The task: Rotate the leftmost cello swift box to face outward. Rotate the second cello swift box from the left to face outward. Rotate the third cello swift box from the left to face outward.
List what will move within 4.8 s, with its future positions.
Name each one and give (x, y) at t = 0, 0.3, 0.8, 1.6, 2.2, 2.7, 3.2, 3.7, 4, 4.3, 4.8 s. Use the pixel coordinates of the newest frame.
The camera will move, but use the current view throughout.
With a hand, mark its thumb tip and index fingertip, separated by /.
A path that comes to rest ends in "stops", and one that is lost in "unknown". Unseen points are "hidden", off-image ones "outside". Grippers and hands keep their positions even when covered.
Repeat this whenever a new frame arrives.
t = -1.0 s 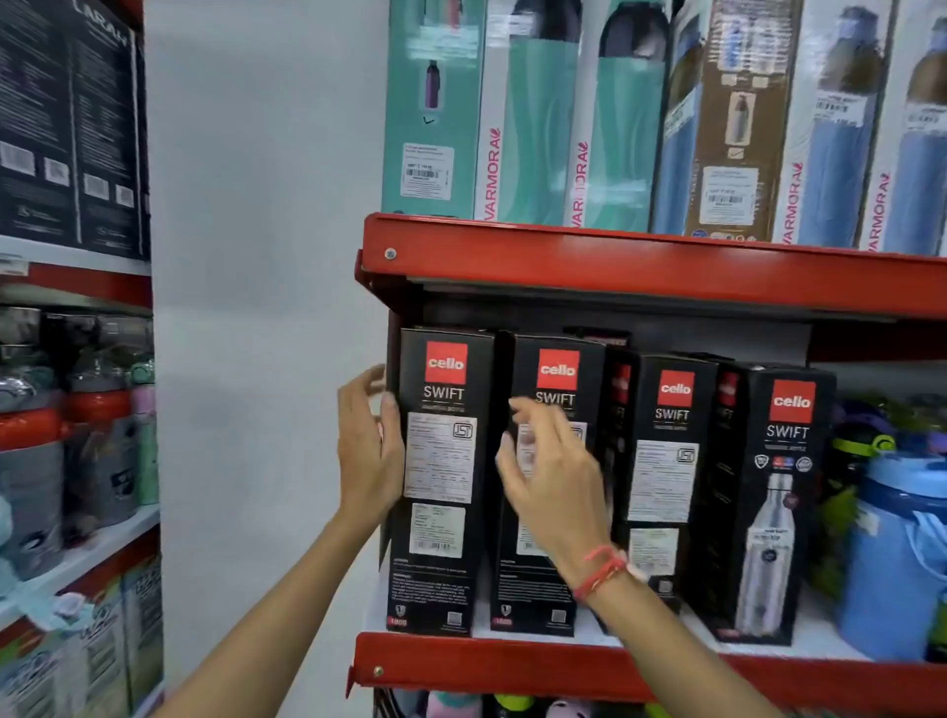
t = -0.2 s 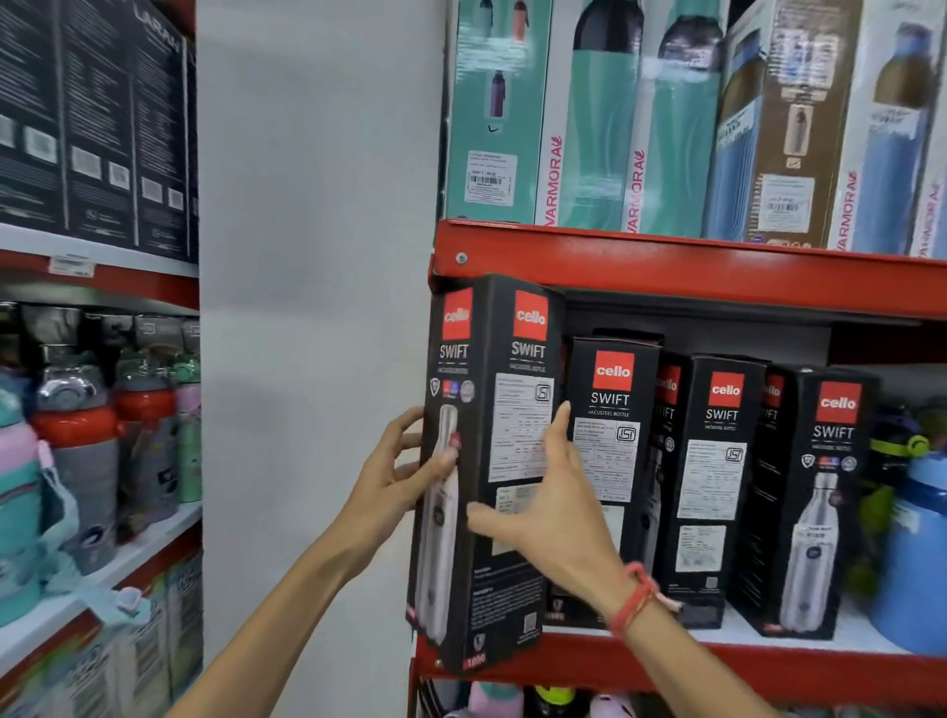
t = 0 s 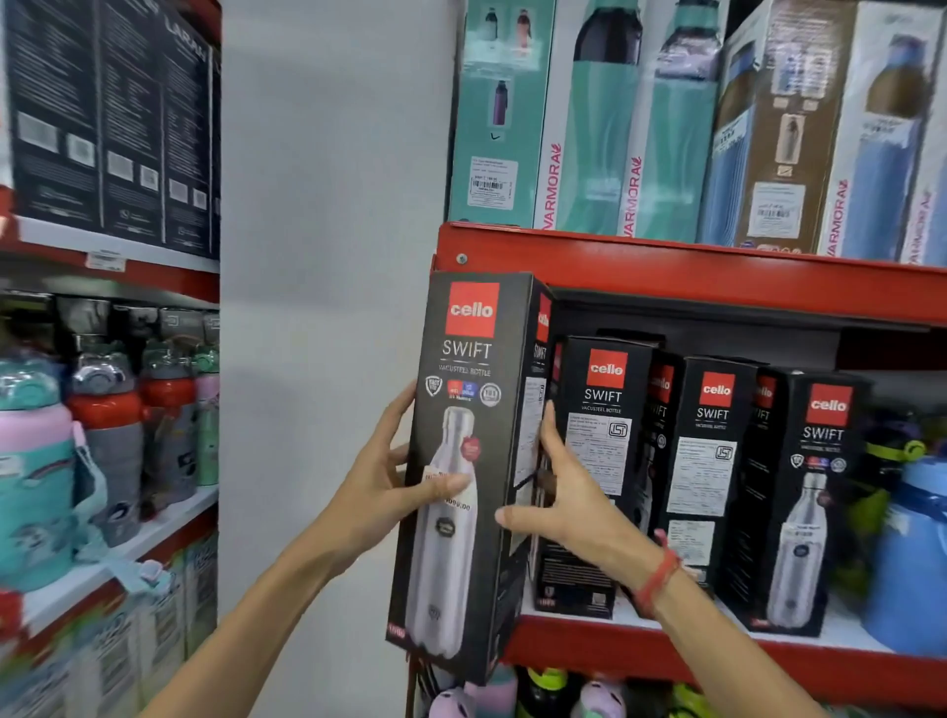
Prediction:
black Cello Swift bottle box: (468, 474) (477, 449) (484, 465) stops
black Cello Swift bottle box: (595, 474) (595, 474) (595, 474) (636, 460) (633, 468) (595, 472) stops
black Cello Swift bottle box: (698, 486) (698, 486) (698, 486) (698, 486) (698, 486) (698, 486) (701, 486) (773, 492) (763, 492) (719, 478) (699, 487)
left hand: (464, 482)/(431, 384) (487, 470)/(441, 386) (495, 476)/(446, 411) (553, 464)/(533, 415) (633, 497)/(577, 395) (599, 490)/(540, 413) (597, 491)/(557, 424) (785, 548)/(682, 431) (785, 561)/(711, 443) (745, 531)/(664, 438) (712, 532)/(647, 452)
right hand: (496, 516)/(545, 400) (483, 466)/(520, 368) (492, 475)/(525, 404) (588, 463)/(691, 389) (653, 478)/(667, 378) (605, 469)/(630, 393) (648, 493)/(756, 451) (794, 513)/(844, 420) (806, 517)/(820, 411) (741, 482)/(765, 401) (718, 496)/(740, 421)

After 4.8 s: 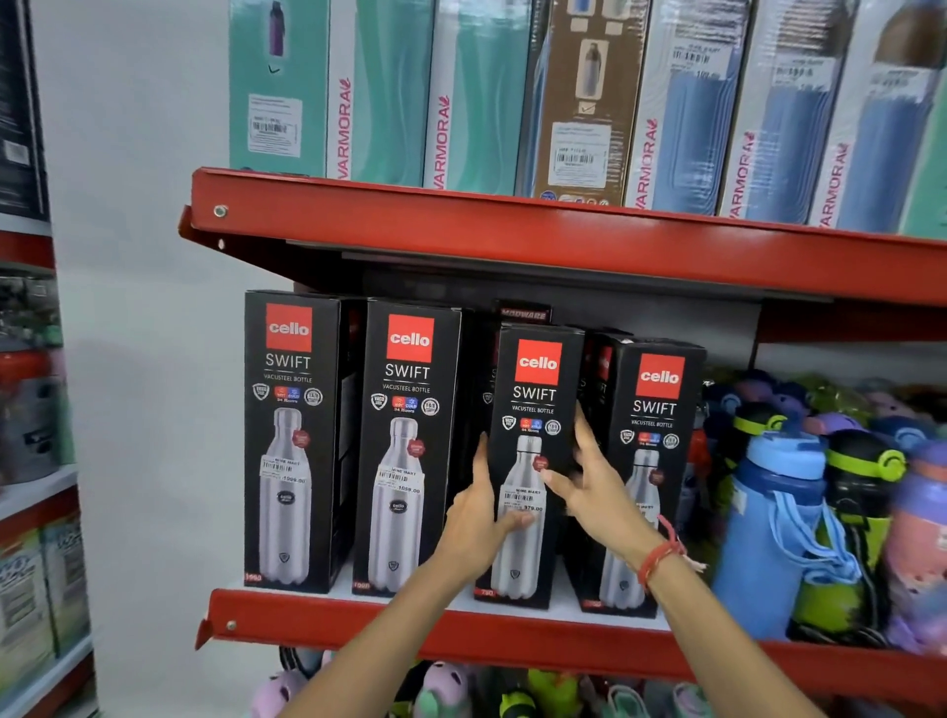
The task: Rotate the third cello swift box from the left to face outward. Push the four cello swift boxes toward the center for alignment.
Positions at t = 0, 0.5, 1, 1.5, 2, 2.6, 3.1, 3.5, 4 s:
left hand: (536, 512)/(482, 428) (302, 466)/(308, 438) (164, 498)/(226, 456) (194, 508)/(231, 475) (335, 519)/(341, 472) (283, 528)/(350, 490) (423, 514)/(450, 496) (476, 503)/(490, 474) (468, 530)/(484, 490)
right hand: (540, 474)/(570, 394) (383, 461)/(387, 422) (256, 508)/(323, 462) (295, 507)/(324, 462) (433, 505)/(461, 472) (441, 509)/(456, 471) (543, 497)/(542, 472) (557, 516)/(571, 480) (570, 534)/(565, 490)

